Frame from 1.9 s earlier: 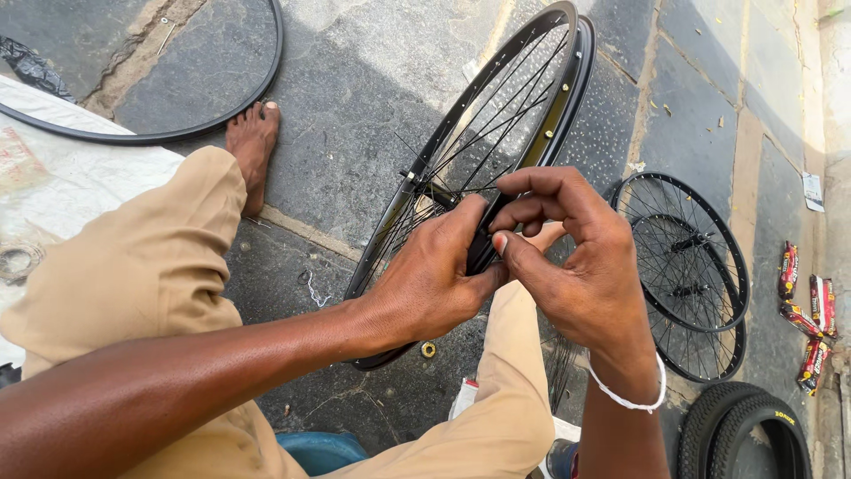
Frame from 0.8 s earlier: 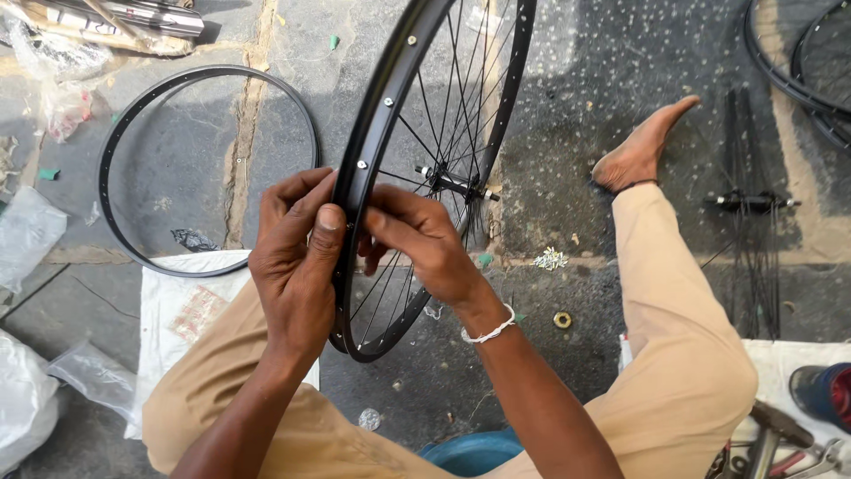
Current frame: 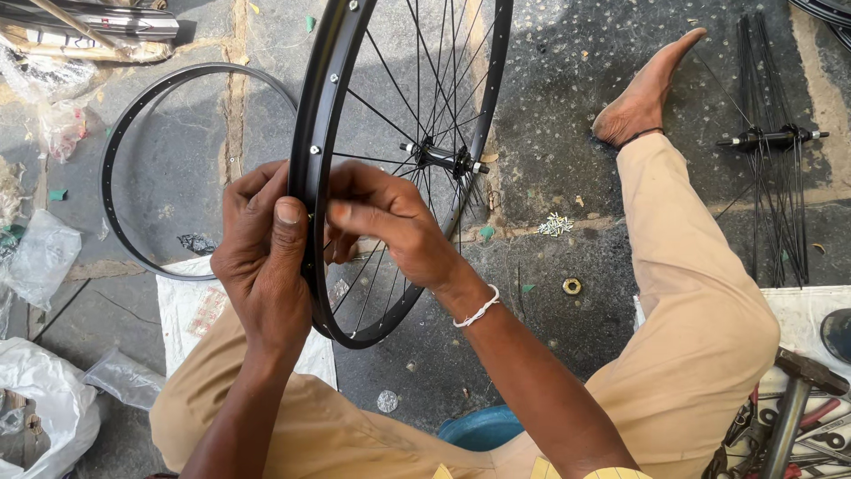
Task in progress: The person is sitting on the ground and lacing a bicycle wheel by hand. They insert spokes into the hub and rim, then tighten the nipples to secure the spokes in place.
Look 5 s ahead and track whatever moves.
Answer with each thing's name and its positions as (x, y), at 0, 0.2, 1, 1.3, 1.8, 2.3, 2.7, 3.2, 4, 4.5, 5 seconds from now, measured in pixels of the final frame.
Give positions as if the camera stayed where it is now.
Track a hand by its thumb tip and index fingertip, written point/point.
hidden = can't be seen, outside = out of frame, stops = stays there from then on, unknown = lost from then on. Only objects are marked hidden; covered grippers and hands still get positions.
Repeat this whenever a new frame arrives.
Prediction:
black bicycle wheel, partly laced: (425, 157) (413, 157) (412, 159) (413, 166) (428, 159) (426, 160) (427, 160) (423, 156) (411, 161) (395, 146) (404, 153)
small round yellow spoke wrench: (572, 286) (572, 286) (566, 277) (510, 227) (365, 200) (324, 206) (324, 208) (317, 199) (343, 192) (449, 243) (546, 288)
left hand: (290, 211)/(298, 174) (277, 210)/(285, 172) (287, 189)/(308, 160) (288, 202)/(303, 165) (295, 210)/(302, 173) (286, 203)/(287, 167) (281, 194)/(289, 199) (273, 190)/(286, 197) (300, 183)/(302, 188) (283, 192)/(318, 248) (392, 236)/(358, 199)
right hand: (333, 219)/(320, 200) (327, 242)/(329, 198) (550, 298)/(566, 286) (495, 232)/(502, 235) (350, 227)/(373, 182) (340, 226)/(323, 188) (325, 235)/(311, 195) (326, 219)/(326, 177) (335, 202)/(333, 178) (545, 259)/(559, 260) (462, 233)/(455, 230)

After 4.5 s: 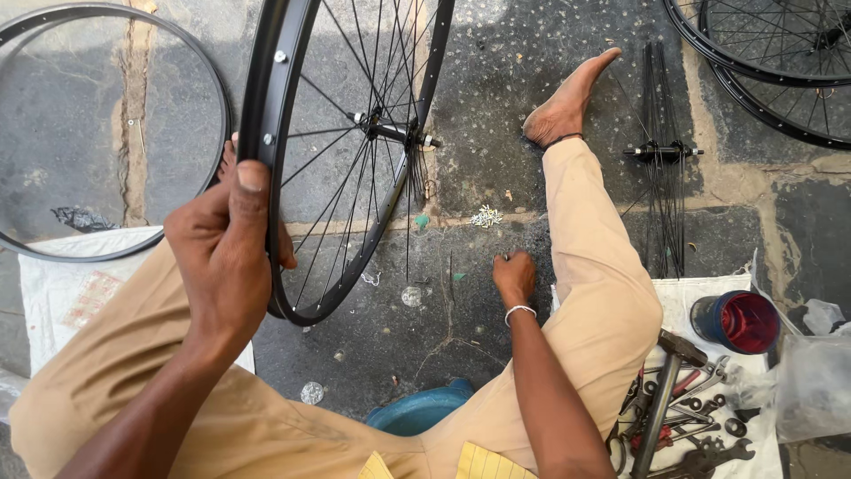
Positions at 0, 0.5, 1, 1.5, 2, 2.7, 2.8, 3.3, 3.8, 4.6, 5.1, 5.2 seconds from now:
black bicycle wheel, partly laced: (372, 130) (381, 138) (376, 133) (350, 127) (363, 127) (360, 128) (360, 129) (355, 130) (349, 140) (333, 156) (325, 166) (325, 170)
small round yellow spoke wrench: (472, 253) (520, 279) stops
silver spoke nipple: hidden hidden hidden hidden hidden hidden hidden hidden hidden hidden (498, 218) (495, 173)
left hand: (249, 171)/(282, 234) (366, 224)/(330, 183) (390, 228)/(351, 166) (382, 193)/(337, 134) (383, 184)/(338, 131) (382, 176)/(331, 131) (384, 176)/(331, 132) (369, 181)/(322, 134) (368, 206)/(327, 148) (363, 230)/(310, 206) (389, 242)/(358, 200) (395, 242)/(361, 203)
right hand: (497, 252)/(509, 254) (425, 224)/(417, 220) (399, 187)/(405, 188) (427, 181)/(429, 185) (408, 177)/(419, 166) (400, 180)/(404, 173) (396, 166)/(404, 172) (401, 149)/(404, 158) (362, 172)/(356, 130) (498, 239)/(505, 236) (494, 192)/(494, 193) (506, 151)/(497, 140)

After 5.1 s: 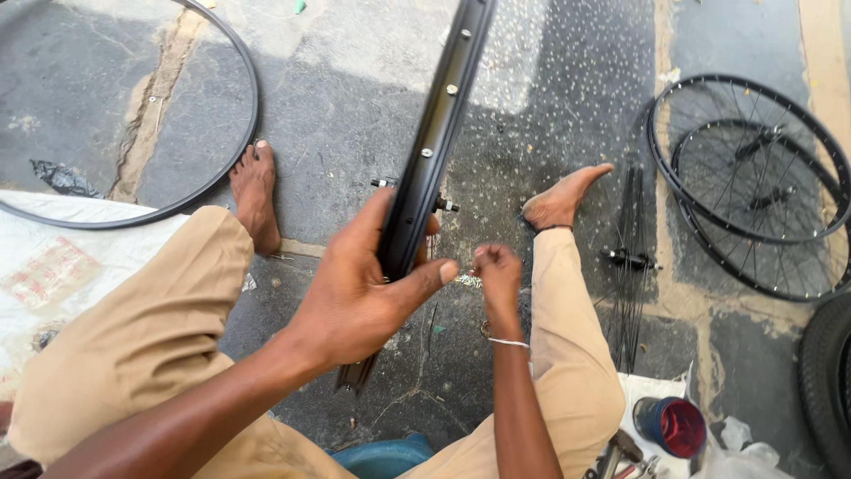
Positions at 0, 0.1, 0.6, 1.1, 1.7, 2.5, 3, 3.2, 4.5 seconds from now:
black bicycle wheel, partly laced: (416, 193) (416, 196) (398, 204) (398, 201) (400, 195) (423, 196) (442, 191) (440, 194) (416, 168)
silver spoke nipple: (475, 271) (500, 232) (420, 225) hidden hidden hidden hidden hidden hidden
left hand: (456, 267)/(433, 227) (463, 268)/(435, 229) (464, 273)/(433, 225) (455, 262)/(437, 214) (441, 248)/(433, 211) (350, 179)/(362, 135) (346, 178)/(352, 142) (344, 178)/(350, 144) (401, 235)/(358, 198)
right hand: (477, 248)/(475, 249) (514, 217)/(507, 206) (425, 225)/(412, 174) (422, 233)/(410, 191) (420, 223)/(431, 211) (364, 195)/(325, 196) (372, 186)/(352, 220) (368, 208)/(342, 189) (477, 252)/(482, 248)

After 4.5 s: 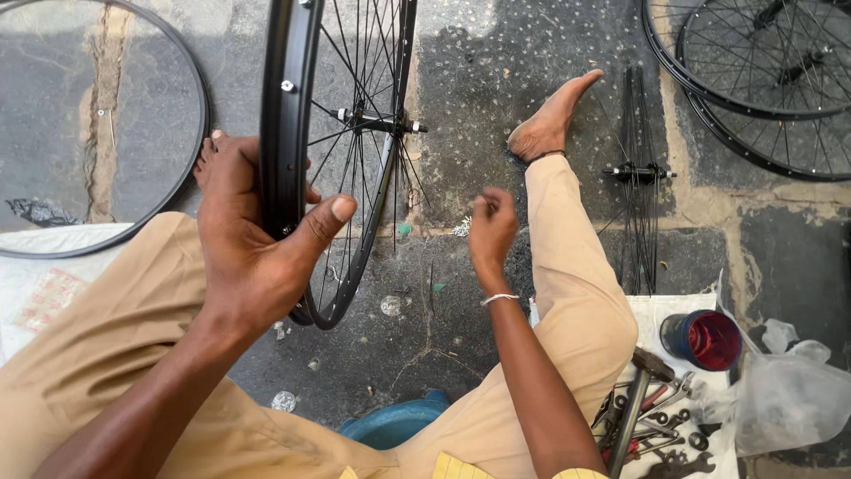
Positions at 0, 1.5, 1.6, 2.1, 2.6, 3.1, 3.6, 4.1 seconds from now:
black bicycle wheel, partly laced: (356, 122) (329, 165) (319, 167) (319, 168) (326, 160) (348, 156) (413, 142) (410, 138)
left hand: (356, 204)/(300, 171) (414, 232)/(378, 185) (410, 234)/(375, 184) (415, 233)/(380, 191) (418, 227)/(388, 187) (293, 177)/(298, 123) (289, 158)/(291, 114) (286, 163)/(293, 120)
right hand: (479, 198)/(485, 193) (371, 187)/(350, 127) (358, 187)/(334, 118) (372, 175)/(356, 121) (369, 156)/(357, 94) (347, 203)/(311, 166) (317, 198)/(304, 172) (319, 191)/(298, 176)

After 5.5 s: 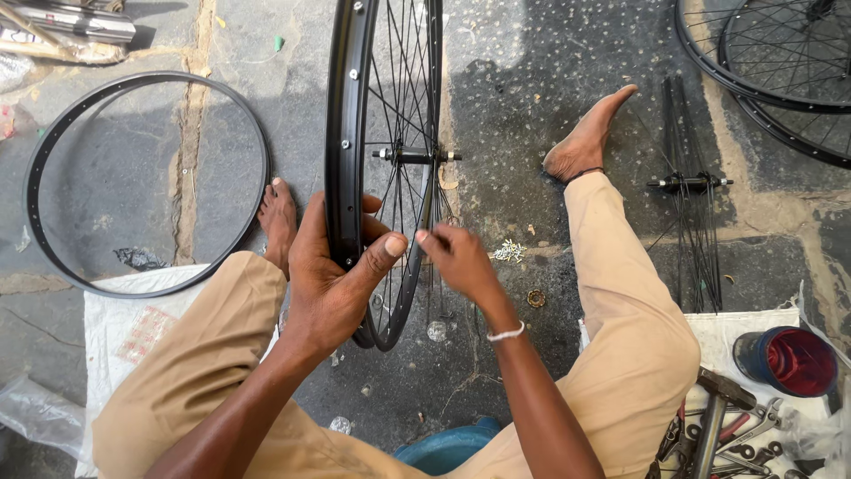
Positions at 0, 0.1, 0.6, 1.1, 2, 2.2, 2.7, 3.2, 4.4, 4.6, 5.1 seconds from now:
black bicycle wheel, partly laced: (399, 156) (400, 152) (381, 181) (380, 171) (380, 177) (388, 178) (384, 179) (362, 189) (359, 202) (350, 207) (338, 211)
silver spoke nipple: hidden hidden hidden hidden hidden hidden hidden hidden (382, 221) (363, 233) (373, 227)
left hand: (403, 236)/(375, 203) (402, 237)/(374, 201) (393, 240)/(356, 204) (405, 234)/(363, 197) (407, 232)/(367, 195) (406, 236)/(365, 199) (399, 249)/(373, 183) (391, 245)/(348, 210) (431, 265)/(400, 225) (428, 270)/(392, 231) (424, 266)/(388, 217)
right hand: (415, 233)/(422, 250) (416, 245)/(427, 259) (423, 236)/(444, 226) (409, 225)/(415, 223) (421, 237)/(444, 226) (415, 212)/(427, 218) (417, 228)/(411, 208) (536, 250)/(542, 245) (395, 221)/(382, 167) (364, 236)/(349, 175) (378, 229)/(357, 179)

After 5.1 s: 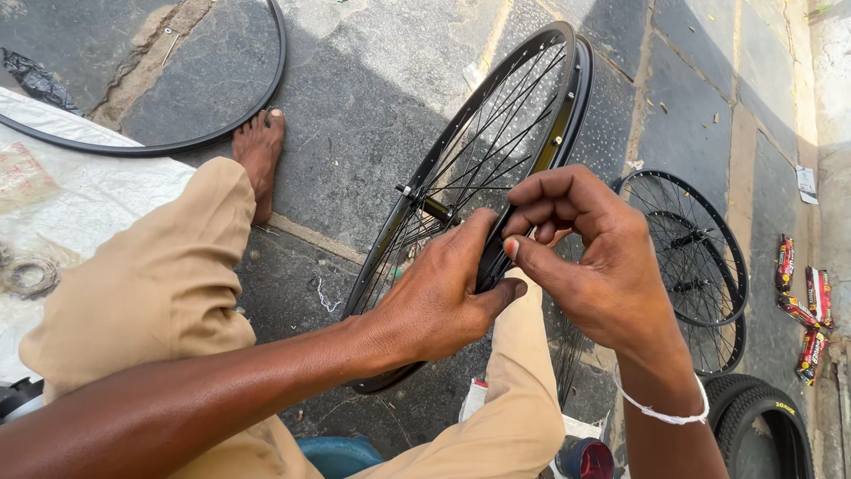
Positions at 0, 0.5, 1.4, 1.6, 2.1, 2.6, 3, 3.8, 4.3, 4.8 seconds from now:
black bicycle wheel, partly laced: (459, 206) (487, 203) (520, 222) (519, 221) (529, 224) (499, 199) (502, 204) (507, 210) (506, 214) (479, 215)
silver spoke nipple: hidden hidden hidden hidden hidden hidden hidden hidden (471, 284) (512, 261)
left hand: (525, 290)/(503, 237) (500, 214)/(486, 187) (484, 202)/(472, 177) (483, 202)/(470, 176) (499, 261)/(476, 184) (480, 255)/(438, 229) (510, 243)/(469, 212) (512, 259)/(479, 233) (530, 295)/(497, 262) (533, 289)/(508, 257)
right hand: (510, 244)/(518, 199) (477, 226)/(443, 212) (483, 207)/(445, 226) (477, 211)/(446, 204) (434, 240)/(436, 223) (465, 253)/(466, 248) (424, 303)/(432, 303) (430, 295)/(435, 300) (483, 264)/(486, 251) (516, 262)/(540, 208)

